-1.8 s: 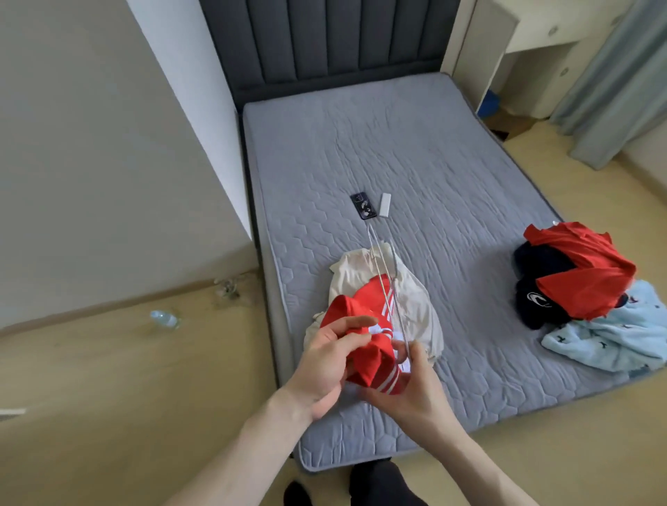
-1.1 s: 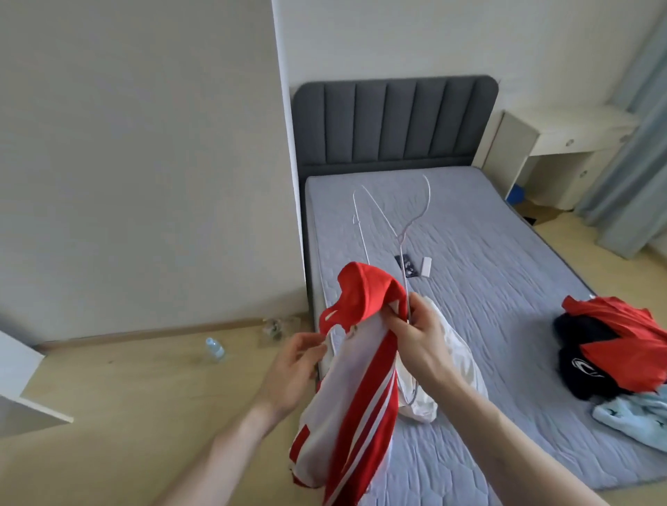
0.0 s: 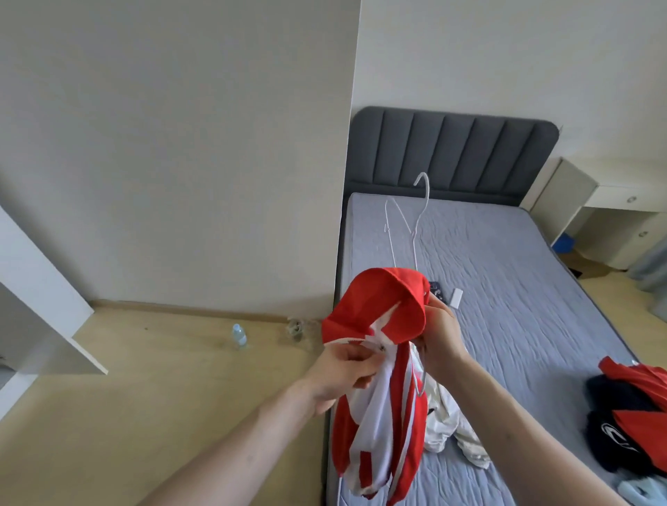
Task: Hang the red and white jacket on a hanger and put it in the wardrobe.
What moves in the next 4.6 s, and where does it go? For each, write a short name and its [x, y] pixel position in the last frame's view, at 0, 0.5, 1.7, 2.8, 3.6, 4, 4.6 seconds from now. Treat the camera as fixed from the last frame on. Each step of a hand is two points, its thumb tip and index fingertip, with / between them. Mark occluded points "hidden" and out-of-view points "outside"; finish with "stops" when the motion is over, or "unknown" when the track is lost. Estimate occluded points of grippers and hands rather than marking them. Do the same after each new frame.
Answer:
red and white jacket: [380, 381] [359, 369] [254, 379] [298, 361] [253, 332] [273, 345] [289, 318]
white wire hanger: [406, 256] [420, 255] [389, 310] [346, 316] [350, 253] [307, 249] [307, 232]
left hand: [385, 361]/[384, 366] [355, 386]/[351, 378] [248, 284]/[245, 292] [294, 281]/[304, 268] [296, 200]/[298, 198] [244, 214]/[250, 219] [243, 205]/[246, 213]
right hand: [405, 321]/[399, 305] [421, 303]/[417, 310] [434, 311]/[415, 314] [376, 329]/[382, 359] [352, 333]/[350, 354] [417, 303]/[417, 318] [437, 301]/[423, 310]

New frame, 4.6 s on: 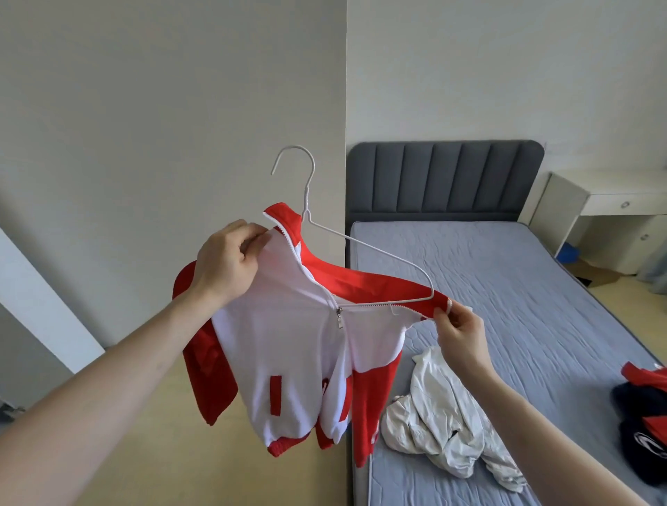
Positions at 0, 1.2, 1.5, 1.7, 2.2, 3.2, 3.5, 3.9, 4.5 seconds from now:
red and white jacket: [307, 334] [319, 361] [326, 361] [325, 359] [318, 373] [392, 388] [453, 425] [521, 463] [473, 444]
white wire hanger: [318, 256] [324, 271] [327, 272] [329, 269] [340, 296] [423, 305] [467, 336] [508, 406] [445, 406]
left hand: [261, 236]/[264, 243] [269, 266]/[272, 278] [274, 272]/[271, 288] [272, 268]/[264, 286] [294, 299]/[285, 315] [379, 311]/[365, 330] [435, 349]/[429, 366] [485, 412]/[490, 423] [430, 410]/[433, 416]
right hand: [440, 309]/[429, 318] [454, 298]/[444, 309] [453, 301]/[446, 307] [452, 300]/[447, 308] [408, 255]/[397, 272] [449, 319]/[462, 307] [524, 347]/[516, 349] [566, 413]/[563, 414] [480, 397]/[480, 399]

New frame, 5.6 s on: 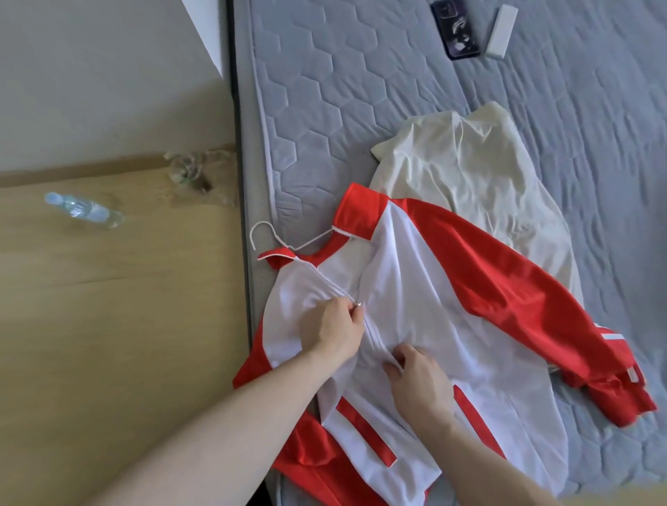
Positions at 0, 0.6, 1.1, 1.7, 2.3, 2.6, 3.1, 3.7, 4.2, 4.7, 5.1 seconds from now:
red and white jacket: [417, 334] [393, 342] [385, 340] [319, 454] hidden hidden hidden hidden hidden hidden hidden
white wire hanger: [297, 248] [297, 248] [273, 249] hidden hidden hidden hidden hidden hidden hidden hidden
left hand: [356, 303]/[346, 322] [291, 270]/[289, 279] [265, 298]/[251, 326] unknown
right hand: [389, 361]/[395, 365] [397, 375]/[408, 379] [396, 358]/[404, 327] unknown

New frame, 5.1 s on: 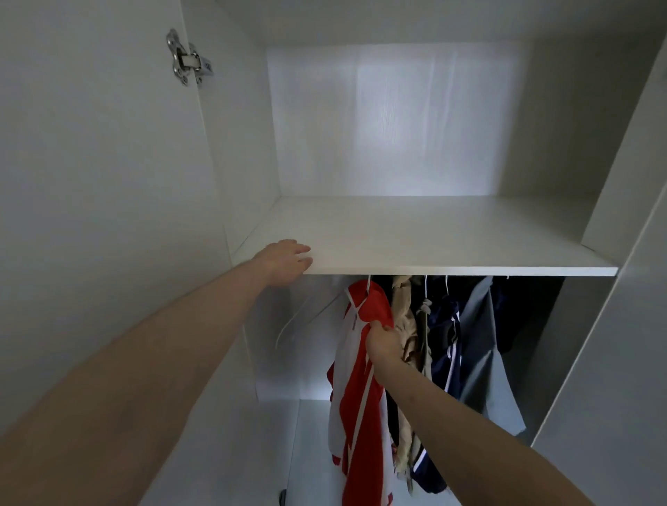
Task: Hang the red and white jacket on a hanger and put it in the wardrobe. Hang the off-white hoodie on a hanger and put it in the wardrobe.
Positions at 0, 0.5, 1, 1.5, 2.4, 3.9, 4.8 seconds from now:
red and white jacket: [360, 396] [360, 378] [355, 369] [362, 374] [341, 416] stops
white wire hanger: [311, 308] [311, 308] [311, 308] [311, 308] [311, 312] [384, 441] hidden
left hand: [306, 256]/[305, 248] [310, 255]/[305, 247] [309, 255]/[304, 246] [310, 255]/[306, 246] [318, 259]/[306, 245] [368, 307]/[372, 291] unknown
right hand: [375, 324]/[366, 333] [379, 305]/[373, 312] [383, 298]/[374, 301] [376, 323]/[384, 317] [293, 324]/[299, 328] [462, 474]/[441, 486] unknown

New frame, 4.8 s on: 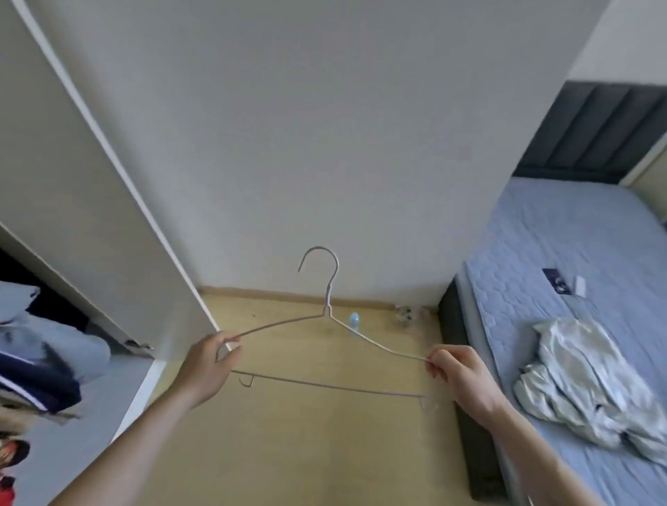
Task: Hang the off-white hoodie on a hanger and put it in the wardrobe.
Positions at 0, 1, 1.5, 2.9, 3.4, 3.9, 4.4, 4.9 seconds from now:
white wire hanger: [328, 349] outside outside outside outside outside outside outside
off-white hoodie: [589, 381] [589, 381] [589, 381] [622, 379] [654, 378] outside [657, 352] outside
left hand: [239, 350]/[241, 346] [544, 331]/[546, 335] [597, 364]/[592, 365] [615, 370]/[619, 370] outside outside outside outside
right hand: [431, 357]/[435, 377] outside outside outside outside [663, 405]/outside [655, 423]/[647, 454] [636, 407]/[618, 437]

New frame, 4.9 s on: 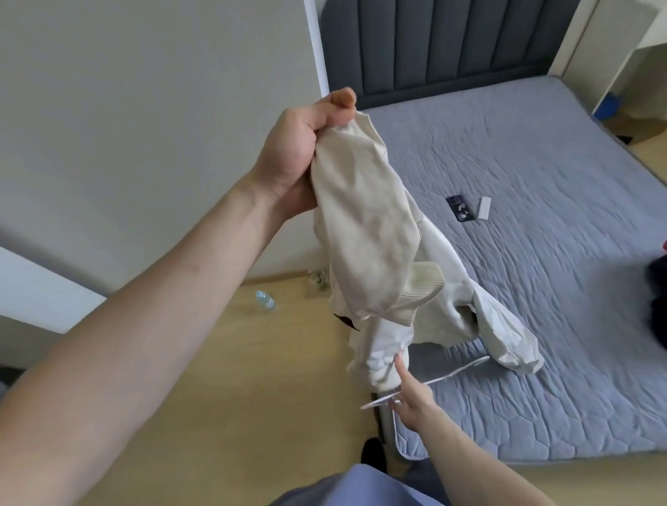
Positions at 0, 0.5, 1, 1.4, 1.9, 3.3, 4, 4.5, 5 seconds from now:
white wire hanger: [427, 382] [514, 305] [464, 217] [497, 202] [558, 250] [500, 269] [548, 276] [526, 257] [515, 163]
off-white hoodie: [401, 261] [370, 303] [418, 322] [395, 313] [385, 273] [405, 273] [444, 279] [405, 295] [432, 313]
left hand: [350, 120]/[355, 111] [271, 224]/[284, 227] [415, 366]/[403, 310] [363, 287]/[368, 277] [368, 172]/[337, 201] [431, 172]/[437, 186] [368, 301]/[380, 294] [429, 224]/[406, 216] [435, 231]/[407, 228]
right hand: [391, 353]/[396, 381] [472, 288]/[490, 301] [414, 201]/[446, 215] [453, 200]/[485, 215] [509, 231]/[536, 246] [432, 248]/[464, 258] [531, 229]/[536, 235] [463, 280]/[495, 264] [480, 209]/[507, 206]

